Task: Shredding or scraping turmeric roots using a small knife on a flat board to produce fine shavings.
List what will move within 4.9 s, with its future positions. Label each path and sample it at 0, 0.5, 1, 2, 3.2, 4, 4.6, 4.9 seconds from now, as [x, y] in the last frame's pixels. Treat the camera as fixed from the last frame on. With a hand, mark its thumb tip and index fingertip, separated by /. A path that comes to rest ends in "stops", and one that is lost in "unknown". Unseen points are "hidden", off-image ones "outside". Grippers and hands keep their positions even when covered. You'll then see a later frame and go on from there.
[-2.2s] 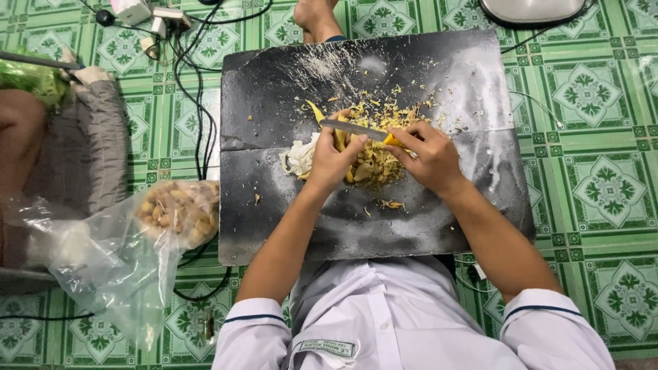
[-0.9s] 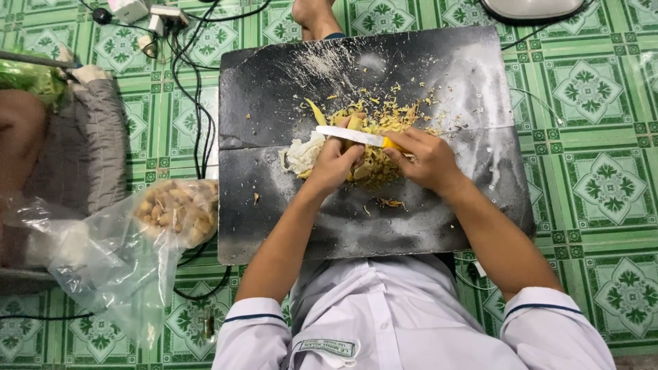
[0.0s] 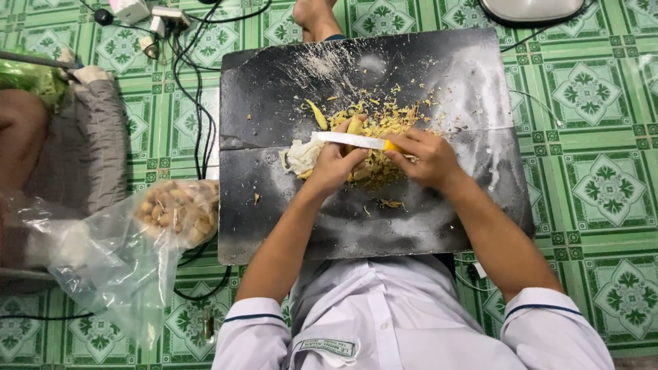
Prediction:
partly scraped turmeric root: [355, 131] [353, 132] [353, 134] [349, 138] [358, 139] [353, 146] [351, 143] [348, 143]
left hand: [365, 152]/[364, 119] [364, 154]/[367, 119] [363, 155]/[367, 121] [361, 150]/[361, 128] [373, 140]/[373, 149] [367, 141]/[361, 159] [361, 139]/[359, 151] [360, 138]/[356, 157]

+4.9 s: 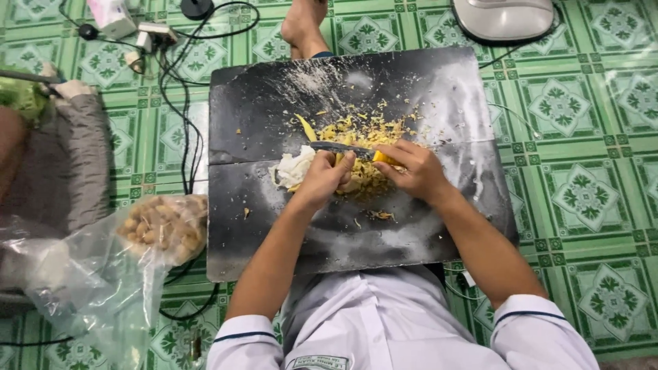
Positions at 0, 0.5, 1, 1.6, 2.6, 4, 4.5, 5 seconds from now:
left hand: [353, 151]/[348, 169] [354, 150]/[347, 174] [357, 150]/[351, 173] [360, 151]/[359, 166] [352, 149]/[356, 139] stops

